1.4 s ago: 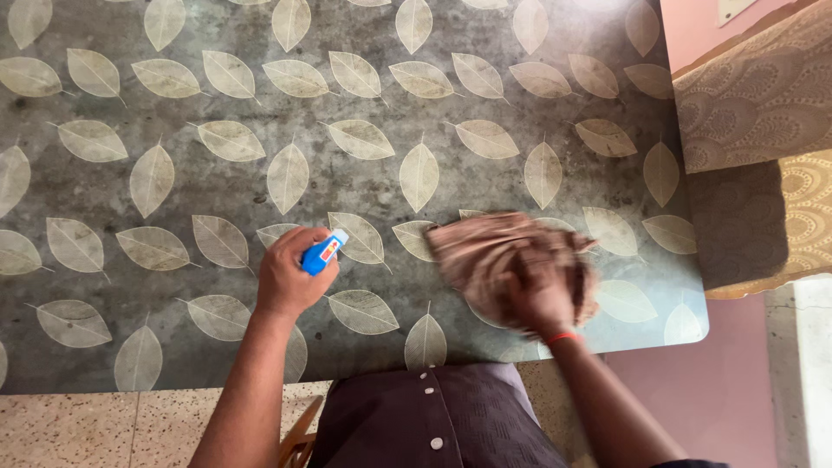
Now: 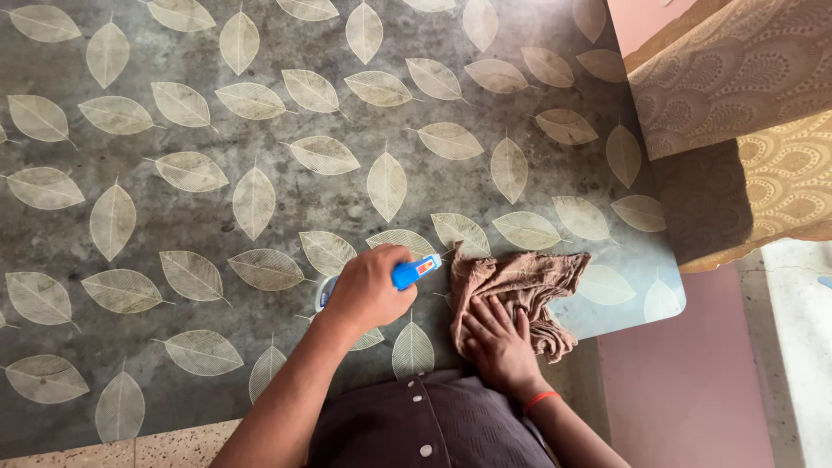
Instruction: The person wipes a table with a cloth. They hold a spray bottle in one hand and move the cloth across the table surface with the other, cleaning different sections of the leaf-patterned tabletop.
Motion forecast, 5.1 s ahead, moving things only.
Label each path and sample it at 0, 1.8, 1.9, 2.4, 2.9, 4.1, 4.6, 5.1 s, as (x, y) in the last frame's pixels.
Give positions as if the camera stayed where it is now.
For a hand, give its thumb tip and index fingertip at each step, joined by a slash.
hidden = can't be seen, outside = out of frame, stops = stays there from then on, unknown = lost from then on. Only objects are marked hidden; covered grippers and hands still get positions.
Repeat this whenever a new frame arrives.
spray bottle with blue trigger head: (383, 278) (258, 315) (246, 317) (233, 320) (233, 313) (265, 300) (270, 304) (276, 303)
brown cloth: (514, 296) (516, 212) (578, 211) (449, 284) (596, 276) (488, 306) (507, 308) (592, 267)
left hand: (410, 281)/(406, 271) (264, 304)/(252, 287) (251, 306)/(237, 290) (236, 306)/(228, 291) (235, 301)/(229, 286) (279, 291)/(271, 283) (280, 290)/(272, 282) (286, 290)/(278, 281)
right hand: (474, 342)/(469, 312) (505, 232)/(497, 202) (546, 232)/(564, 200) (429, 335)/(418, 292) (546, 310)/(562, 273) (498, 325)/(512, 294) (448, 341)/(454, 300) (568, 268)/(598, 242)

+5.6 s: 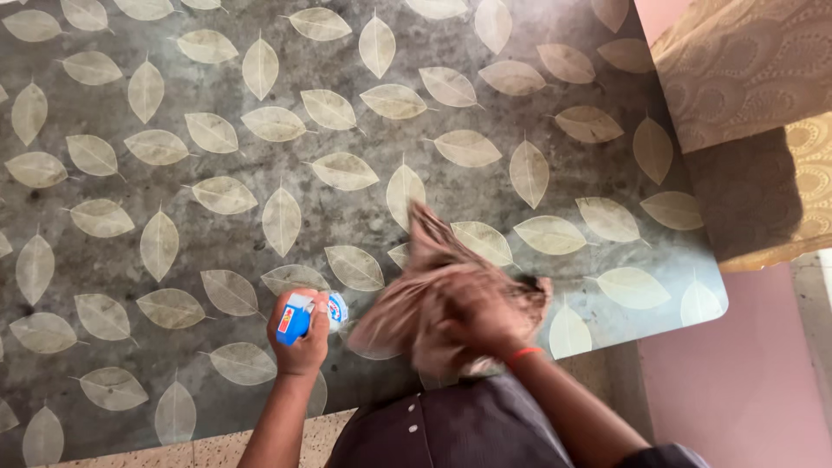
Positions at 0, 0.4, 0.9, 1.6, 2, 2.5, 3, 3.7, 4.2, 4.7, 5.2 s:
spray bottle with blue trigger head: (309, 315) (308, 312) (313, 313) (312, 312) (313, 311) (312, 314) (317, 313) (315, 316) (271, 330) (280, 326) (278, 325)
brown cloth: (446, 302) (635, 248) (493, 292) (496, 316) (652, 258) (513, 300) (520, 286) (567, 261) (529, 256) (460, 279) (564, 257)
left hand: (321, 299)/(313, 292) (320, 299)/(311, 290) (325, 300)/(316, 291) (323, 302)/(314, 293) (323, 300)/(314, 290) (324, 300)/(314, 291) (329, 301)/(319, 291) (333, 305)/(323, 295) (286, 315)/(276, 305) stops
right hand: (449, 325)/(449, 279) (589, 262)/(610, 237) (498, 316)/(496, 287) (466, 352)/(459, 319) (633, 270)/(663, 245) (522, 306)/(522, 273) (460, 312)/(464, 281) (495, 282)/(509, 250) (513, 272)/(521, 237) (431, 324)/(420, 300) (495, 286)/(500, 255)

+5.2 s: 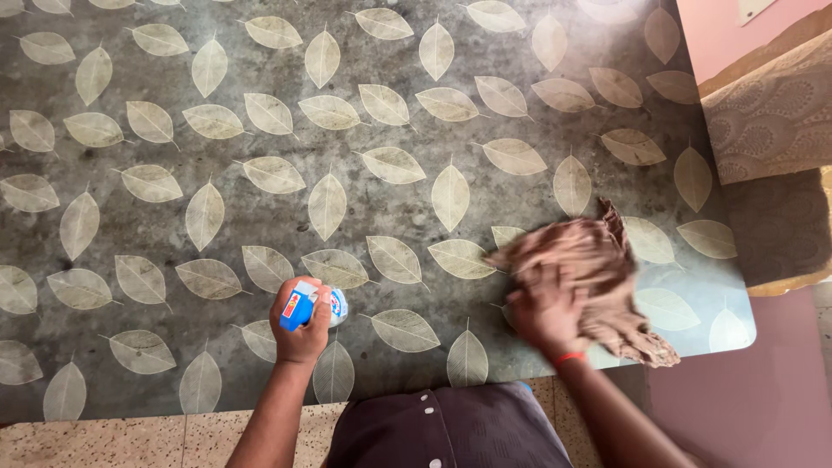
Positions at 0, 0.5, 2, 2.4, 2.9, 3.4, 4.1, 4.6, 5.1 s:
spray bottle with blue trigger head: (312, 306) (311, 309) (314, 309) (317, 308) (325, 323) (331, 327) (228, 296) (242, 297) (214, 307)
brown cloth: (585, 279) (560, 278) (571, 267) (500, 289) (578, 276) (573, 281) (479, 297) (536, 258) (366, 234)
left hand: (324, 294)/(315, 286) (324, 299)/(314, 289) (326, 297)/(318, 288) (332, 305)/(322, 284) (345, 324)/(344, 288) (349, 324)/(345, 315) (240, 283)/(223, 273) (274, 290)/(245, 276) (261, 300)/(234, 273)
right hand: (515, 301)/(523, 271) (550, 283)/(554, 254) (565, 277)/(575, 245) (451, 335)/(448, 301) (529, 287)/(552, 254) (560, 292)/(579, 260) (444, 332)/(441, 307) (482, 248)/(505, 230) (347, 263)/(352, 246)

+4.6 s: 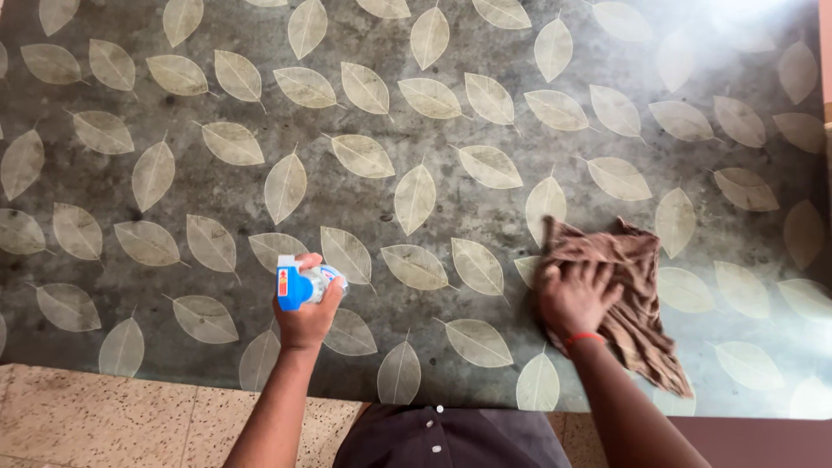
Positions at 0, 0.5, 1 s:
spray bottle with blue trigger head: (307, 285) (271, 288) (218, 246)
brown cloth: (608, 292) (436, 236) (484, 228)
left hand: (339, 283)/(313, 263) (318, 287)/(294, 253) (270, 251)/(238, 213)
right hand: (551, 271)/(576, 255) (414, 264)/(419, 245) (423, 240)/(447, 219)

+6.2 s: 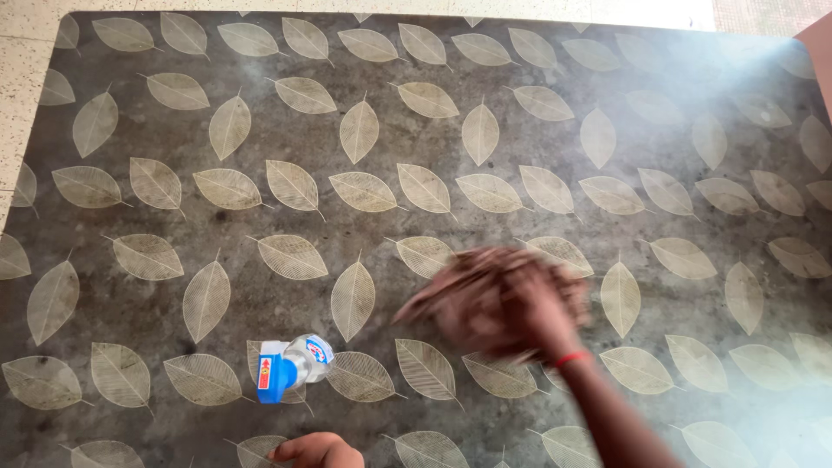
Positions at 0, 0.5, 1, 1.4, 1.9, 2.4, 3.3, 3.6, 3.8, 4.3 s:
brown cloth: (501, 302) (472, 295) (592, 279) (464, 373) (649, 366) (577, 391) (691, 391) (589, 404) (509, 398) (589, 399)
right hand: (507, 304)/(504, 278) (425, 348)/(426, 307) (573, 307)/(597, 272) (432, 458)/(431, 402) (578, 391)/(622, 354) (563, 408)/(591, 363) (660, 398)/(686, 371) (512, 437)/(541, 388) (484, 460)/(489, 405) (563, 390)/(599, 360)

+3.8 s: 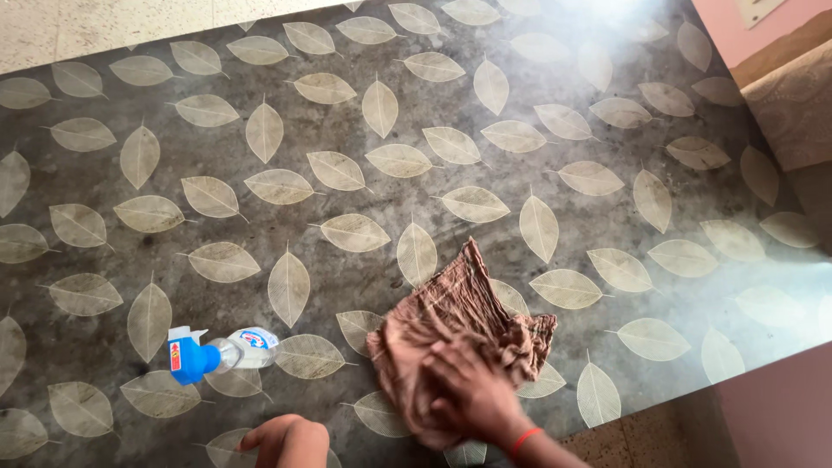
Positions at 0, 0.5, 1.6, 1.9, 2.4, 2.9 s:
brown cloth: (455, 344) (527, 328) (452, 339) (552, 296) (506, 326) (546, 326)
left hand: (236, 454)/(278, 443) (232, 455)/(274, 442) (230, 462)/(277, 454) (236, 456)/(270, 467) (233, 460)/(275, 458) (234, 458)/(277, 450)
right hand: (440, 404)/(439, 356) (503, 326)/(530, 291) (404, 391)/(398, 352) (554, 294)/(559, 266) (489, 342)/(480, 311) (501, 343)/(511, 307)

